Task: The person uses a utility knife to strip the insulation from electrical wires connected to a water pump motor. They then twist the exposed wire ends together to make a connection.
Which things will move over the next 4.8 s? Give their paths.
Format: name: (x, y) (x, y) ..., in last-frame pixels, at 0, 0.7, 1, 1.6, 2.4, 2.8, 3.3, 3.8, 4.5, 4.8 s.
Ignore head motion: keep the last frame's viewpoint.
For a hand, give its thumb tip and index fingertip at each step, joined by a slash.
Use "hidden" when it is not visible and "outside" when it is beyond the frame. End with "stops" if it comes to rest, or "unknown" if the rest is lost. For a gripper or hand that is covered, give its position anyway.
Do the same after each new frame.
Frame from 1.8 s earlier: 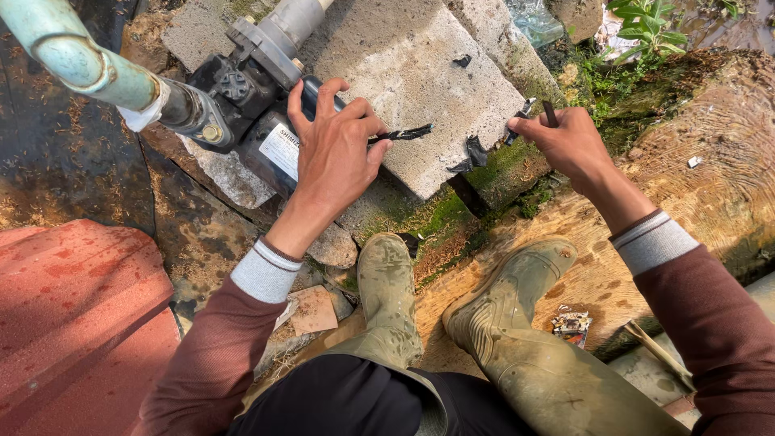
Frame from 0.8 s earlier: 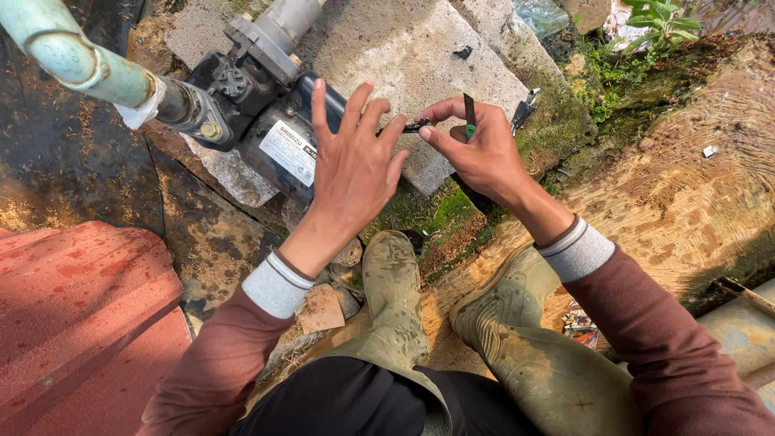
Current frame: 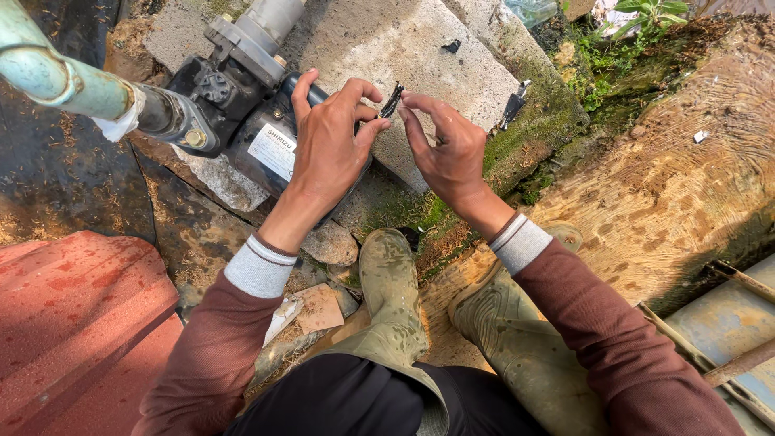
green-handled utility knife: hidden (435, 134) (443, 127) (448, 87) (439, 94) (434, 103) (428, 101) (376, 126) (399, 154) (407, 193)
black pump wires: (390, 104) (377, 109) (379, 110) (391, 120) (386, 122) (383, 120) (371, 118) (346, 129) (346, 154) (345, 157)
left hand: (382, 119)/(379, 94) (371, 95)/(380, 97) (370, 101)/(385, 93) (392, 127)/(387, 127) (379, 119)/(386, 125) (385, 127)/(377, 129) (364, 114)/(377, 124) (340, 126)/(333, 116) (331, 172)/(327, 163) (332, 179)/(327, 169)
right hand: (401, 112)/(406, 98) (384, 125)/(393, 111) (392, 111)/(397, 100) (396, 121)/(401, 115) (404, 113)/(399, 113) (393, 111)/(395, 115) (388, 97)/(389, 105) (356, 126)/(343, 103) (390, 157)/(390, 152) (384, 183)/(390, 180)

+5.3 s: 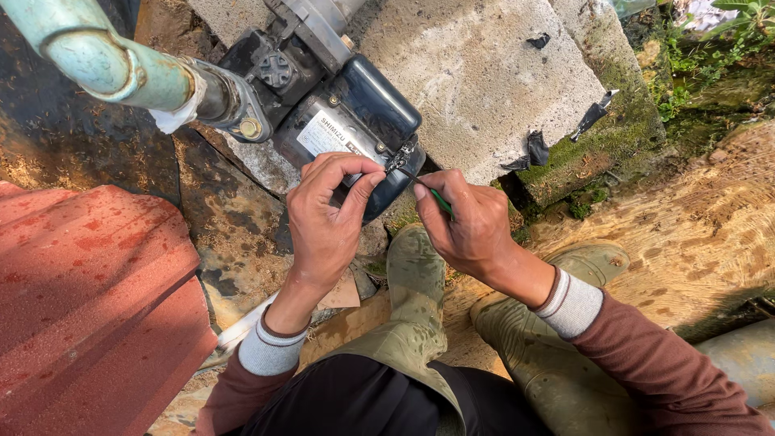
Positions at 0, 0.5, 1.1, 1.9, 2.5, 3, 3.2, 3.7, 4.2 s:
green-handled utility knife: (434, 194) (447, 218) (435, 154) (427, 159) (422, 169) (428, 161) (447, 113) (495, 117) (525, 101)
black pump wires: (397, 161) (396, 154) (401, 138) (402, 142) (395, 146) (402, 141) (431, 110) (456, 97) (464, 118)
left hand: (382, 174)/(373, 168) (378, 165)/(369, 158) (386, 145)/(377, 138) (389, 156)/(379, 151) (375, 157)/(366, 157) (386, 147)/(386, 133) (397, 148)/(398, 132) (455, 113)/(448, 91) (464, 129)/(457, 111)
right hand: (417, 188)/(425, 184) (426, 189)/(428, 188) (417, 144)/(423, 144) (412, 152)/(420, 155) (415, 154)/(409, 165) (424, 148)/(419, 156) (453, 119)/(451, 128) (479, 105)/(480, 107) (481, 112)/(483, 117)

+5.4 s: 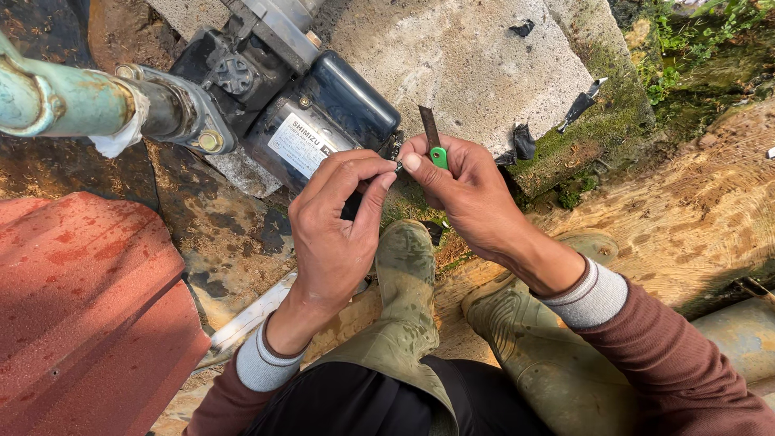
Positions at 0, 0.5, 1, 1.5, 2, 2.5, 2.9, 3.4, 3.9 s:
green-handled utility knife: (437, 153) (435, 157) (450, 161) (443, 160) (435, 150) (433, 155) (439, 154) (505, 107) (455, 160)
left hand: (390, 174)/(387, 164) (385, 175)/(380, 168) (394, 171)/(384, 167) (381, 164)/(381, 161) (374, 154)/(375, 152) (395, 169)/(385, 154) (393, 173)/(383, 174) (389, 175)/(380, 182) (400, 181)/(395, 169)
right hand: (409, 159)/(402, 167) (409, 159)/(402, 167) (406, 168)/(406, 159) (401, 166)/(399, 153) (403, 156)/(397, 151) (402, 161)/(396, 162) (401, 158)/(397, 157) (483, 91)/(460, 123) (410, 174)/(412, 168)

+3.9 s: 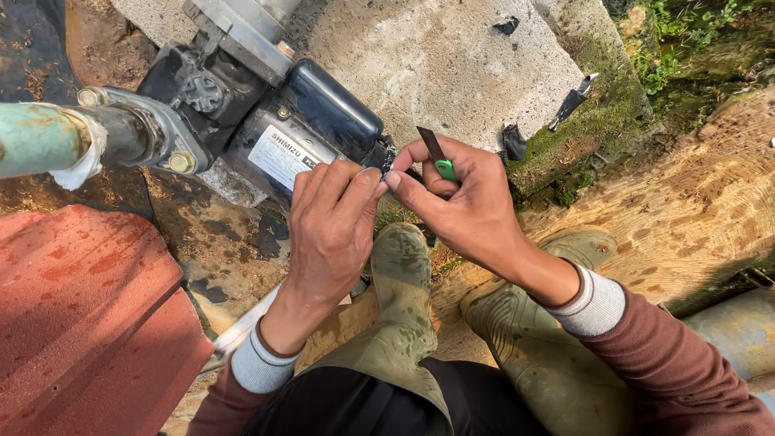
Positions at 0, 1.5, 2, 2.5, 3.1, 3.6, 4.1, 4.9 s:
green-handled utility knife: (442, 163) (442, 156) (437, 157) (441, 166) (467, 158) (467, 146) (485, 160) (472, 142)
black pump wires: (387, 162) (394, 152) (388, 156) (399, 169) (413, 158) (407, 152) (422, 153) (415, 150)
left hand: (385, 187)/(380, 175) (386, 184)/(382, 172) (385, 170)/(374, 160) (394, 196)/(391, 193) (402, 197)/(406, 176) (394, 184)/(391, 174) (412, 198)/(418, 174) (398, 188)/(400, 179)
right hand: (396, 179)/(399, 173) (399, 167)/(409, 173) (413, 159)/(407, 167) (405, 183)/(407, 178) (422, 154)/(426, 146) (419, 160)/(420, 146) (443, 147)/(438, 139) (437, 143)/(437, 151)

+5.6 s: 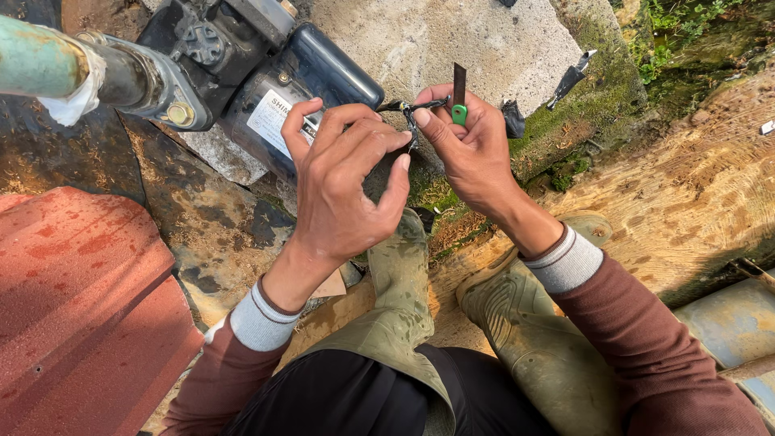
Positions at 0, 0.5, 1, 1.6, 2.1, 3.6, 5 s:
green-handled utility knife: (459, 110) (454, 123) (429, 113) (428, 134) (398, 152) (391, 176) (390, 172)
black pump wires: (408, 115) (404, 126) (392, 103) (362, 130) (374, 153) stops
left hand: (402, 160)/(405, 143) (397, 123)/(392, 123) (409, 127)/(401, 97) (354, 140)/(345, 131) (370, 185)/(371, 179) (375, 201)/(383, 187) (374, 193)/(380, 187)
right hand: (417, 118)/(418, 107) (410, 131)/(411, 118) (396, 110)/(390, 97) (412, 124)/(409, 140) (399, 152)/(396, 174) (399, 180)/(398, 197) (392, 172)/(394, 196)

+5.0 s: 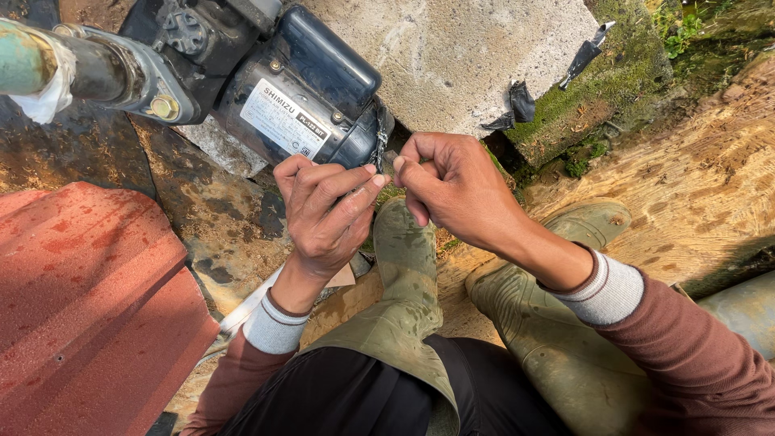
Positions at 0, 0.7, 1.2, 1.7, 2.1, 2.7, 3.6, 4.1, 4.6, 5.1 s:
green-handled utility knife: (395, 162) (394, 167) (410, 135) (397, 146) (424, 135) (415, 118) (464, 79) (455, 69) (473, 79) (484, 81)
black pump wires: (381, 143) (381, 143) (377, 140) (377, 144) (368, 135) (372, 119) (418, 63) (418, 81) (418, 88) (430, 93)
left hand: (379, 186)/(384, 180) (378, 190)/(384, 181) (374, 176)/(362, 176) (372, 174)/(357, 178) (357, 155)/(343, 151) (359, 111)/(348, 105) (422, 80)/(391, 26) (398, 88)/(410, 74) (414, 83)/(406, 77) (418, 98)/(418, 92)
right hand: (397, 163)/(401, 188) (401, 172)/(402, 191) (413, 133)/(414, 163) (398, 146)/(403, 174) (379, 149)/(388, 129) (391, 109)/(396, 92) (432, 59)/(434, 52) (424, 61)/(419, 60) (423, 81)/(425, 75) (435, 87)/(439, 80)

